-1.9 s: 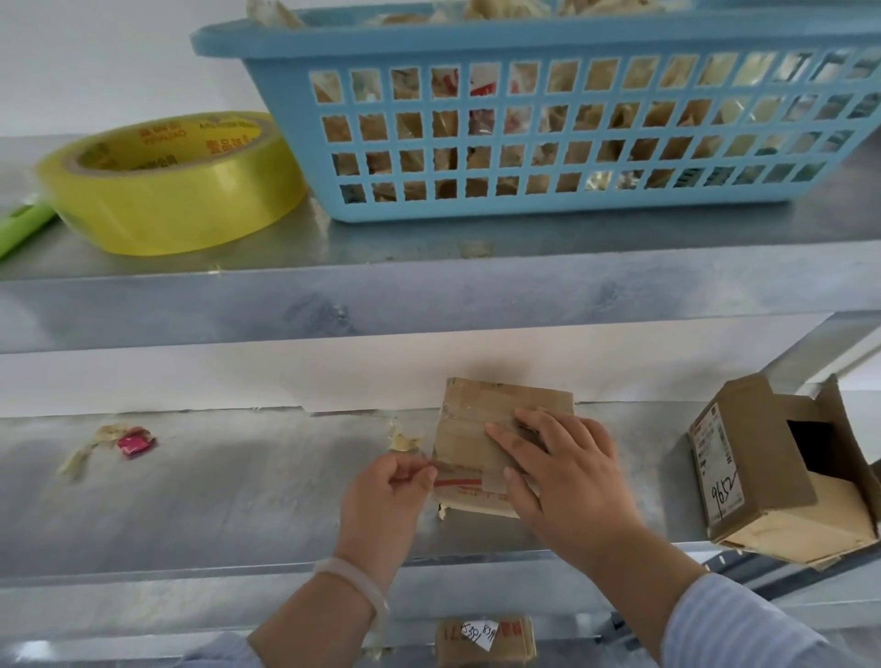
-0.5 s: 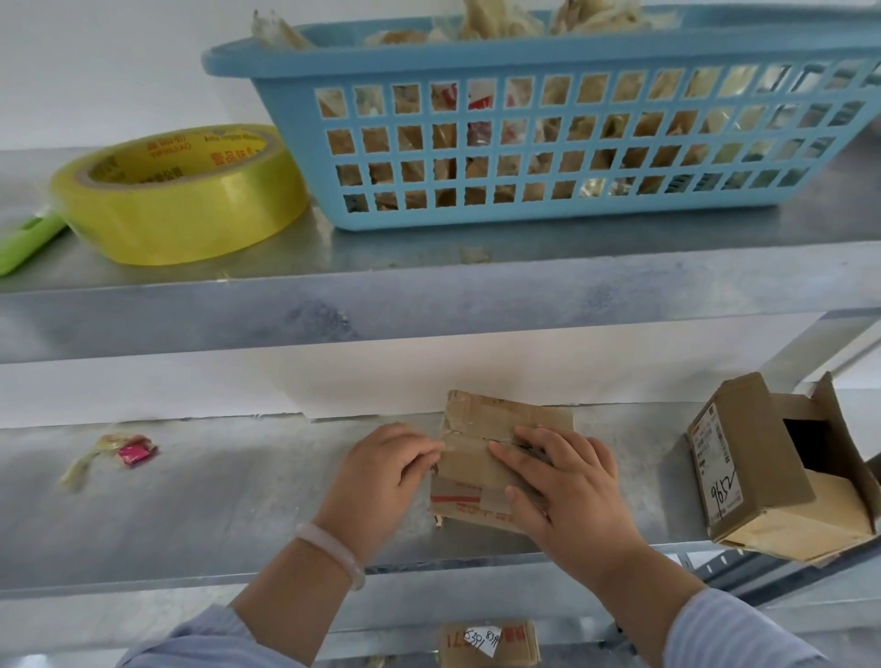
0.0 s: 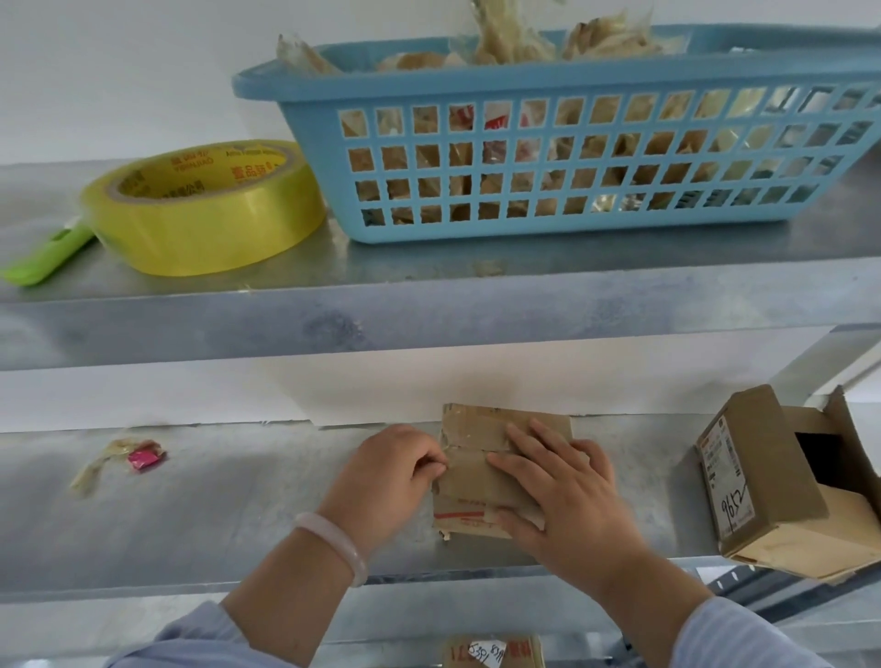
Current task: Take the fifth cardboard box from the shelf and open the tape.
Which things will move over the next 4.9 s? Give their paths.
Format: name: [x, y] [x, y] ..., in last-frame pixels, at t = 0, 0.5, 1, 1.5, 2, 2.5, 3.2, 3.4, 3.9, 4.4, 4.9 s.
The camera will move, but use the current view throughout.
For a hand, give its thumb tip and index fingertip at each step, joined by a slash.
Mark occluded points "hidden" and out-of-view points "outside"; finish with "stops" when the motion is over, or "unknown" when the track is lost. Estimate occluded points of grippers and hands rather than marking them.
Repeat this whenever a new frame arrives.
small taped cardboard box: [502, 471] [505, 475] [503, 484] [505, 496] [498, 494] [497, 491] [497, 503] stops
left hand: [442, 457]/[447, 461] [442, 460]/[446, 458] [445, 432]/[462, 432] [454, 437]/[459, 439] [466, 432]/[463, 436] [447, 427]/[436, 440] [439, 437]/[448, 449] [442, 443]/[443, 450] [435, 446]/[446, 458] [434, 457]/[444, 457] [423, 441]/[431, 450]
right hand: [493, 510]/[494, 467] [495, 511]/[496, 469] [474, 539]/[483, 483] [492, 551]/[487, 492] [489, 548]/[483, 491] [488, 548]/[481, 489] [497, 502]/[491, 441] stops

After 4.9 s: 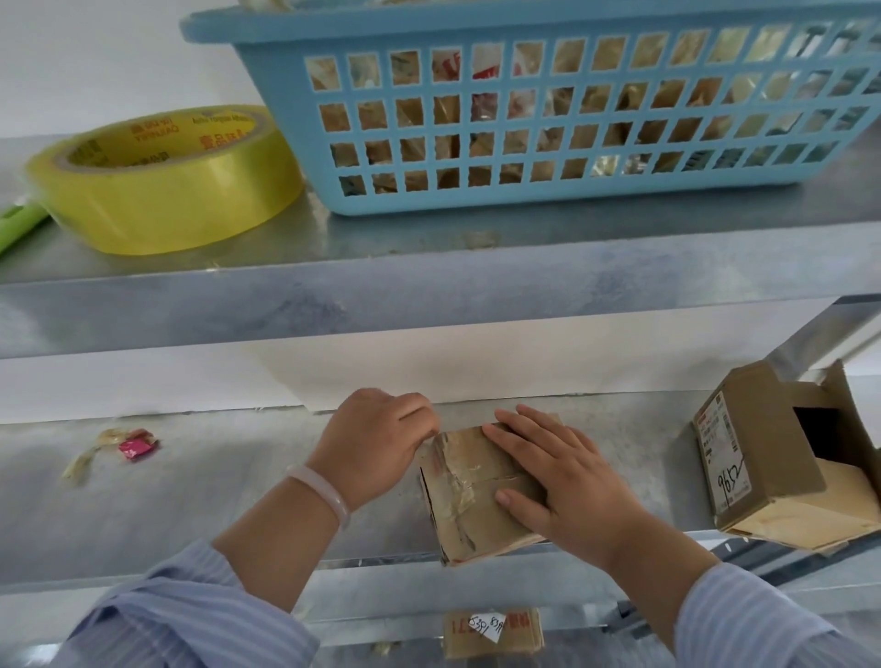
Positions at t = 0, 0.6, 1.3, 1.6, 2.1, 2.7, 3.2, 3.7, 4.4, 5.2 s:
small taped cardboard box: [493, 490] [490, 478] [490, 470] [486, 470] [483, 466] [485, 464] [487, 467] [485, 467] [484, 465] [504, 479]
left hand: [418, 425]/[427, 433] [418, 400]/[430, 408] [436, 405]/[439, 417] [420, 414]/[423, 424] [418, 424]/[417, 426] [433, 439]/[427, 441] [419, 434]/[419, 448] [430, 449]/[421, 445] [425, 432]/[423, 444] [514, 462]/[505, 407]
right hand: [499, 487]/[484, 423] [489, 477]/[483, 411] [483, 461]/[488, 401] [461, 520]/[481, 404] [454, 510]/[473, 399] [444, 514]/[460, 399] [448, 513]/[461, 401] [447, 513]/[461, 402] [458, 507]/[479, 395] [562, 472]/[552, 451]

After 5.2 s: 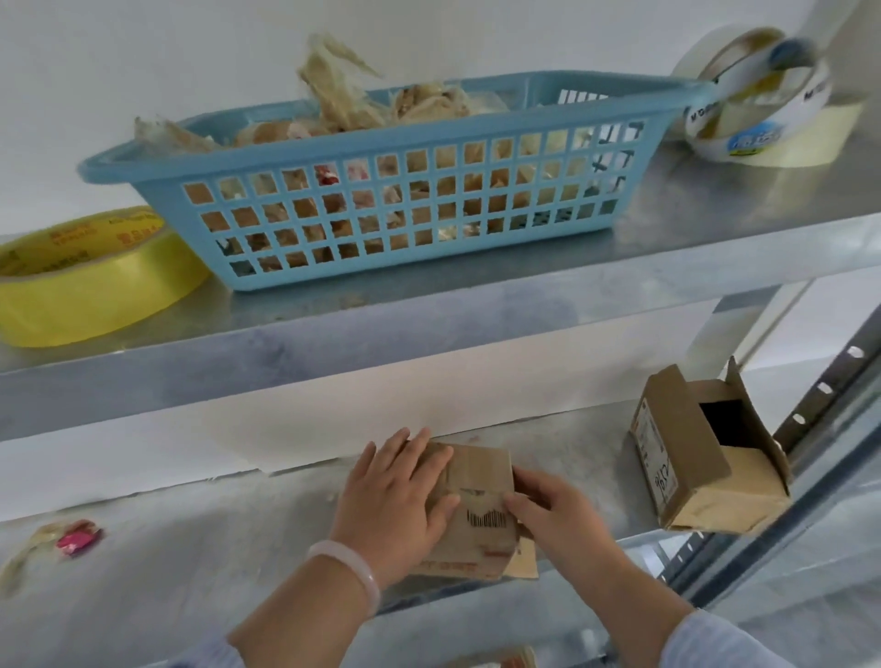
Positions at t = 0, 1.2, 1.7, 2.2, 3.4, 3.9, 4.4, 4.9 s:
small taped cardboard box: [452, 510] [439, 501] [441, 503] [439, 510] [422, 525] [423, 525] [430, 531] [430, 529]
left hand: [455, 490]/[448, 439] [436, 471]/[425, 435] [439, 478]/[428, 439] [442, 489]/[429, 447] [410, 513]/[406, 468] [409, 516]/[404, 474] [409, 522]/[413, 477] [407, 519]/[411, 476]
right hand: [506, 494]/[492, 475] [503, 517]/[504, 525] [503, 490]/[505, 503] [486, 499]/[507, 493] [468, 484]/[472, 491] [484, 463]/[473, 453] [476, 481]/[460, 481] [475, 484]/[465, 481]

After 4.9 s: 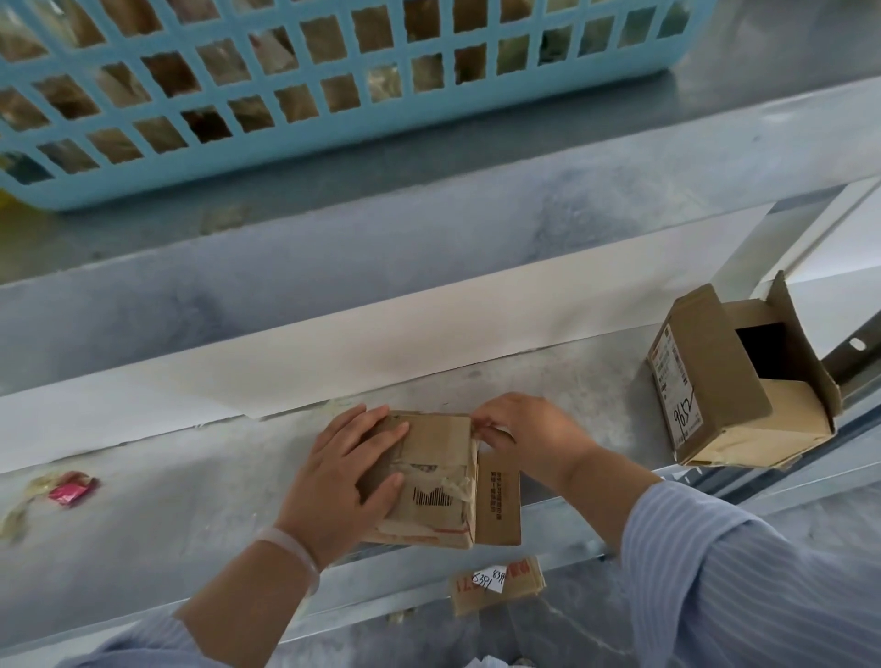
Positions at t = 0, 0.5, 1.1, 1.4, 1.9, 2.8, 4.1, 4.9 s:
left hand: [399, 470]/[403, 423] [402, 472]/[405, 425] [400, 449]/[403, 411] [396, 449]/[401, 412] [396, 450]/[400, 413] [402, 453]/[401, 418] [395, 453]/[397, 414] [395, 457]/[400, 413]
right hand: [474, 427]/[464, 423] [485, 420]/[476, 424] [478, 423]/[468, 423] [479, 429]/[473, 425] [484, 427]/[475, 432] [477, 437]/[470, 441] [470, 433]/[460, 432] [472, 414]/[471, 427]

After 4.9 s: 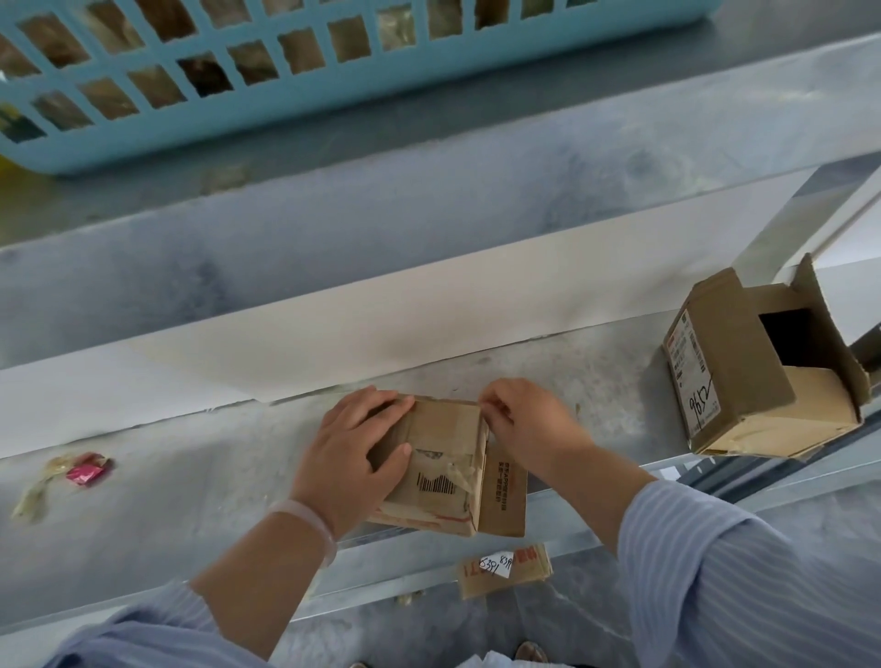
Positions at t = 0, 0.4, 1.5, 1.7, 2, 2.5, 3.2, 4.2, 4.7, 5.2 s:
small taped cardboard box: [431, 463] [437, 437] [436, 424] [436, 427] [426, 433] [415, 456] [412, 458] [403, 440] [412, 443] [405, 442]
left hand: [405, 441]/[409, 398] [414, 429]/[405, 381] [405, 408]/[402, 349] [367, 414]/[372, 358] [372, 433]/[357, 415] [361, 443]/[355, 455] [368, 424]/[354, 416] [356, 447]/[358, 406] [356, 430]/[364, 423] [326, 435]/[341, 444]
right hand: [482, 400]/[481, 413] [481, 387]/[473, 384] [460, 428]/[481, 359] [480, 414]/[503, 345] [457, 423]/[439, 362] [383, 503]/[391, 410] [380, 501]/[394, 410] [397, 507]/[403, 386] [416, 516]/[424, 399] [402, 511]/[401, 400]

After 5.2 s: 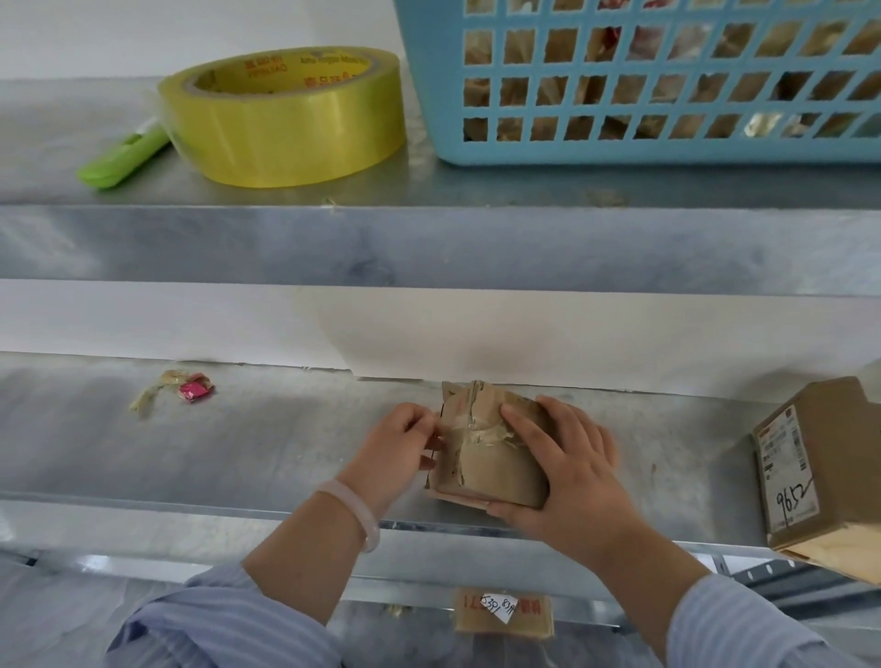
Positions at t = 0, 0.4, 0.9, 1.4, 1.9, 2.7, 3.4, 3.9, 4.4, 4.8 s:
small taped cardboard box: [501, 446] [488, 444] [483, 444] [480, 445] [478, 450] [470, 450] [455, 452] stops
left hand: [428, 419]/[440, 430] [406, 387]/[415, 402] [447, 412]/[434, 400] [435, 406]/[435, 421] [434, 416]/[429, 432] [422, 440]/[427, 427] [424, 439]/[434, 412] [425, 445]/[456, 417] [433, 448]/[458, 422] [447, 445]/[464, 420]
right hand: [489, 507]/[507, 407] [469, 494]/[488, 402] [459, 490]/[481, 398] [450, 484]/[469, 396] [431, 482]/[447, 406] [425, 421]/[435, 421] [518, 411]/[515, 412] [459, 441]/[460, 429] [518, 445]/[514, 444] [493, 440]/[508, 426]

